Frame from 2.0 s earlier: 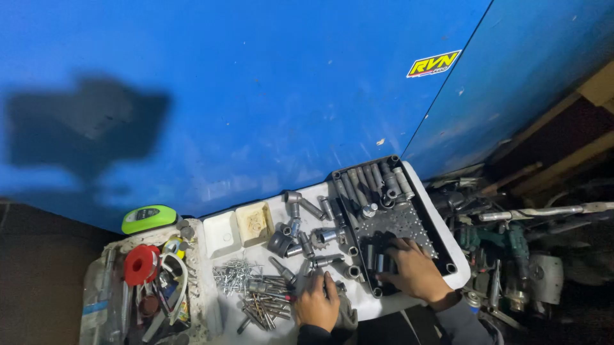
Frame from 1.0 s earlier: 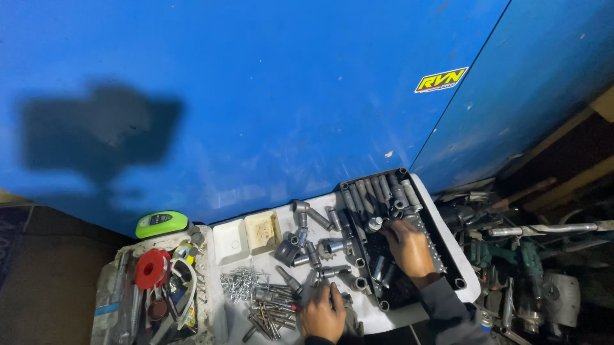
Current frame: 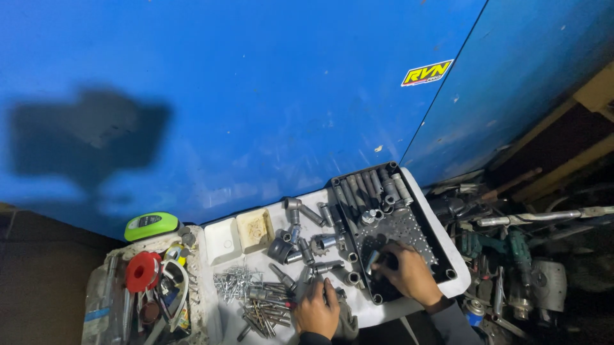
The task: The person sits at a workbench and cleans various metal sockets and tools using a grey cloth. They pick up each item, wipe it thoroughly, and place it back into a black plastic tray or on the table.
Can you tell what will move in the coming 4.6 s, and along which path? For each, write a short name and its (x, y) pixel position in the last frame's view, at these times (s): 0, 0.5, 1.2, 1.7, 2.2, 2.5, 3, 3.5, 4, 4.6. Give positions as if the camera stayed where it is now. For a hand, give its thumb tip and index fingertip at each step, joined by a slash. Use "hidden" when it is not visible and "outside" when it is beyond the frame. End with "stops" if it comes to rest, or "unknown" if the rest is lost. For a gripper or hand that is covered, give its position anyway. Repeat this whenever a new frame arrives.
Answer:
dark steel socket: (387, 261) (421, 233) (404, 226) (388, 221) stops
rusty socket: hidden hidden (395, 274) (395, 274) (395, 274) (395, 274) (414, 254) (415, 212) stops
right hand: (374, 270)/(382, 253) (408, 235)/(418, 223) (399, 235)/(403, 218) (390, 234)/(397, 218) (387, 233)/(393, 216) (407, 253)/(401, 237) (404, 254)/(409, 245) (420, 211)/(421, 208) (428, 214)/(433, 205) (357, 298)/(354, 268)

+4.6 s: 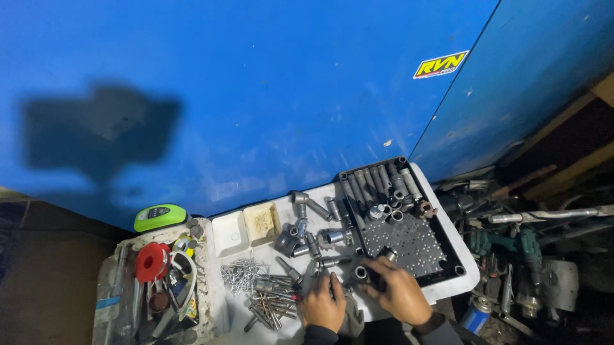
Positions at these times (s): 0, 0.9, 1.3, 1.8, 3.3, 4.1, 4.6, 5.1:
grey steel socket: (365, 274) (394, 256) (417, 225) (415, 224) (408, 214) stops
right hand: (364, 291)/(362, 262) (403, 260)/(399, 248) (411, 231)/(419, 217) (410, 230)/(422, 208) (404, 224)/(417, 222) (401, 227)/(410, 221) (405, 233)/(412, 224) (356, 313)/(348, 295)

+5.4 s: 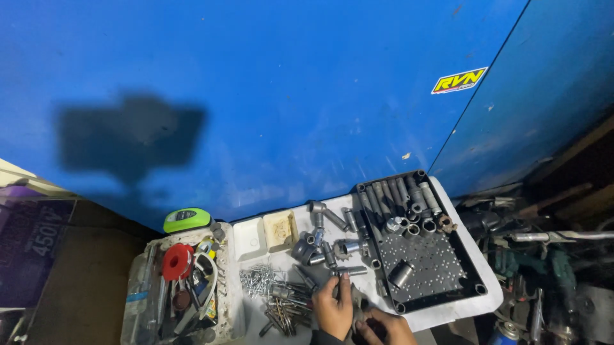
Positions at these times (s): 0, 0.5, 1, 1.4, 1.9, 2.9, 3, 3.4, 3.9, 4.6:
grey cloth: (359, 309) (401, 310) (423, 304) (380, 303) (389, 330) (403, 329) (409, 336) outside outside (381, 340)
wide chrome socket: (316, 207) (313, 213) (331, 217) (364, 293) (376, 323) (372, 341) (366, 338) (364, 336) (377, 341) (379, 341)
left hand: (346, 278)/(344, 285) (313, 215)/(316, 210) (328, 225)/(325, 220) (363, 307)/(362, 300) (381, 340)/(382, 331) outside/(371, 322) outside/(364, 316) outside/(365, 317) outside/(362, 320) outside/(392, 340)
right hand: (361, 326)/(365, 326) (425, 331)/(419, 321) (446, 325)/(433, 309) (393, 321)/(397, 297) (404, 326)/(397, 302) (418, 314)/(403, 300) (420, 329)/(406, 320) outside/(372, 339) outside/(377, 338) (389, 340)/(378, 336)

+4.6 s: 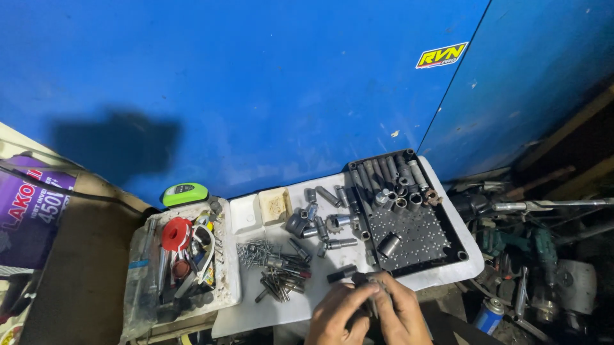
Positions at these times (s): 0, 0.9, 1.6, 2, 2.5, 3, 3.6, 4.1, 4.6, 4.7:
grey cloth: (366, 292) (385, 299) (397, 299) (378, 309) (376, 297) (389, 309) (366, 289) (360, 313) (359, 318) (358, 318)
wide chrome socket: (363, 287) (376, 299) (371, 296) (361, 292) (360, 292) (367, 291) (358, 285) (358, 287) (358, 284) (363, 280)
left hand: (360, 318)/(375, 287) (396, 322)/(377, 289) (369, 309)/(362, 284) (372, 303)/(367, 277) (366, 304)/(362, 275) (370, 304)/(359, 278) (363, 289)/(366, 282) (353, 279)/(361, 280) stops
right hand: (373, 292)/(364, 290) (396, 297)/(377, 285) (404, 271)/(384, 270) (380, 295)/(361, 285) (362, 310)/(361, 282) (377, 281)/(373, 272) (350, 314)/(351, 269) (353, 307)/(367, 277) (353, 304)/(364, 276) (356, 298)/(364, 274)

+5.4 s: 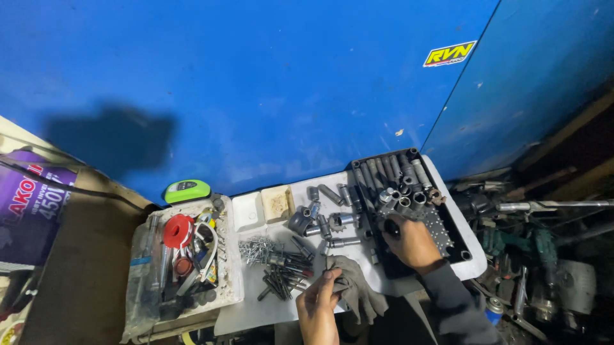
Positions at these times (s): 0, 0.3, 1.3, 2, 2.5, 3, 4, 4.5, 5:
grey cloth: (355, 287) (354, 288) (355, 291) (357, 294) (357, 293) (372, 290) (442, 302) (362, 277) (397, 287)
short chrome socket: hidden hidden (403, 219) (393, 212) stops
left hand: (329, 276)/(341, 274) (324, 277)/(336, 276) (326, 279)/(336, 278) (328, 279)/(339, 279) (328, 278)/(340, 280) (355, 292)/(349, 272) (359, 289)/(351, 272) (367, 290)/(368, 277) (310, 234)/(292, 213)
right hand: (388, 237)/(387, 219) (385, 234)/(383, 215) (409, 237)/(406, 214) (403, 226)/(399, 210) (413, 228)/(418, 215) (397, 310)/(396, 298) (469, 274)/(463, 271) (385, 303)/(380, 283) (411, 290)/(405, 284)

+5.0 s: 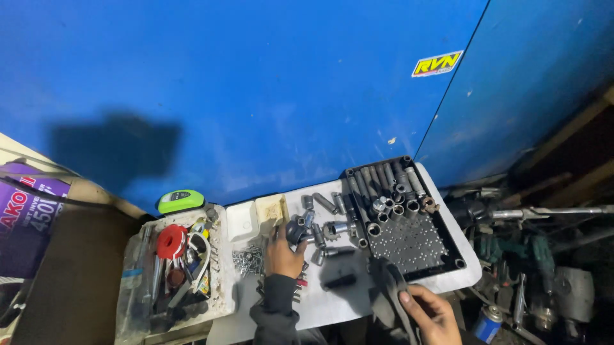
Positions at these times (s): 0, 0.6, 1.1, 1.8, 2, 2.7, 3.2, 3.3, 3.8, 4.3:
grey cloth: (390, 297) (396, 300) (388, 293) (352, 298) (348, 307) (338, 318) (354, 339) (356, 339) (352, 333) (349, 298)
large dark impact socket: (296, 231) (295, 235) (317, 259) (341, 293) (333, 298) (323, 310) (322, 322) (325, 321) (320, 304) (332, 302)
left hand: (303, 244)/(285, 223) (304, 247)/(289, 229) (316, 269)/(300, 256) (330, 286)/(336, 276) (313, 293)/(333, 281) (281, 322)/(338, 293) (276, 333)/(334, 307) (278, 331)/(339, 307) (267, 304)/(325, 278) (300, 276)/(333, 271)
right hand: (404, 300)/(399, 294) (417, 299)/(417, 308) (399, 297)/(394, 279) (350, 317)/(354, 287) (340, 325)/(343, 299) (332, 343)/(330, 308) outside/(351, 321) outside/(351, 328) outside/(360, 319) (370, 295)/(388, 270)

